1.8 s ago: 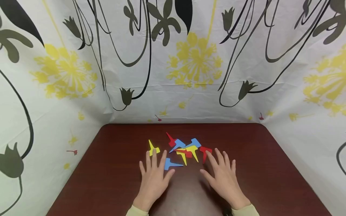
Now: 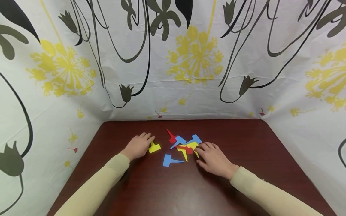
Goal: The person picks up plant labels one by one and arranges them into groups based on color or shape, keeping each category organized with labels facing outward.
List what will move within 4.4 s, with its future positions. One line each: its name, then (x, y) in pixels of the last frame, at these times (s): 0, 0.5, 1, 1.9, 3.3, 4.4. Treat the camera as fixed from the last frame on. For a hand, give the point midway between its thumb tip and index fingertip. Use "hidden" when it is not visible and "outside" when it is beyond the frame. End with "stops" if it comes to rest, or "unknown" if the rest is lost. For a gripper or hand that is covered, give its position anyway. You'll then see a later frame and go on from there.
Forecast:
yellow T-shaped plant label: (154, 147) (154, 147) (156, 147) (154, 145) (126, 157) (122, 174)
left hand: (155, 142) (154, 140) (151, 142) (145, 146) (115, 166) (117, 194)

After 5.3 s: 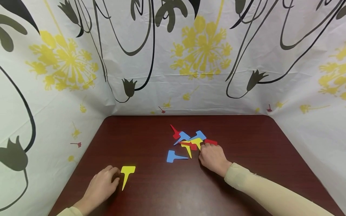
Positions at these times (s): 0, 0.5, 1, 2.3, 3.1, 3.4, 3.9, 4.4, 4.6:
yellow T-shaped plant label: (197, 143) (197, 143) (197, 142) (180, 146) (160, 160) (157, 164) (149, 170) (143, 172) (142, 171)
right hand: (206, 154) (207, 155) (206, 153) (189, 149) (167, 163) (161, 173) (150, 183) (145, 188) (145, 188)

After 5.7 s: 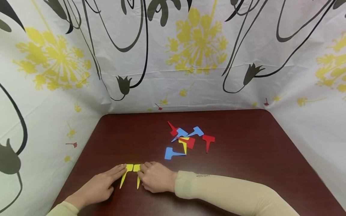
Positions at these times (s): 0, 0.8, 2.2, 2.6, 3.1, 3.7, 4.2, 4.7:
left hand: (123, 178) (131, 174) (142, 177) stops
right hand: (144, 179) (162, 159) (190, 152) (190, 153) (191, 153) (191, 154) (189, 149) (191, 138)

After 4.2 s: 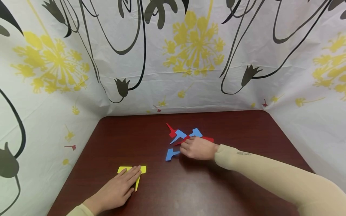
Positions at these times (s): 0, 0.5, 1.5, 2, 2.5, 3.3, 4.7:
yellow T-shaped plant label: (182, 142) (180, 140) (170, 140) (164, 145) (158, 154) (152, 167) (153, 171)
right hand: (188, 151) (189, 140) (178, 141) (173, 147) (167, 156) (159, 174) (160, 176)

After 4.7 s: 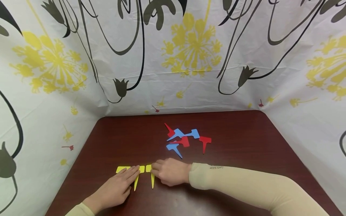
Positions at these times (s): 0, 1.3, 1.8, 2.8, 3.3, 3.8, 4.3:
blue T-shaped plant label: (174, 148) (174, 148) (174, 145) (174, 147) (173, 147) (172, 153) (170, 160)
left hand: (139, 179) (147, 179) (155, 179) stops
right hand: (159, 175) (169, 159) (179, 155) (180, 154) (180, 150) (178, 159) (175, 172)

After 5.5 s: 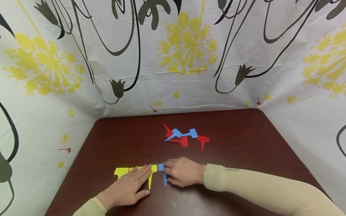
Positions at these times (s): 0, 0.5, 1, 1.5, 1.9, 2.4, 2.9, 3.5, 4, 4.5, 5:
blue T-shaped plant label: (176, 134) (176, 134) (176, 134) (176, 134) (176, 134) (176, 132) (176, 132) hidden hidden (174, 144) (176, 152)
right hand: (168, 176) (169, 176) (168, 174) (169, 153) (169, 143) (168, 142) (170, 141) (169, 136) (169, 130) (175, 136) (179, 149)

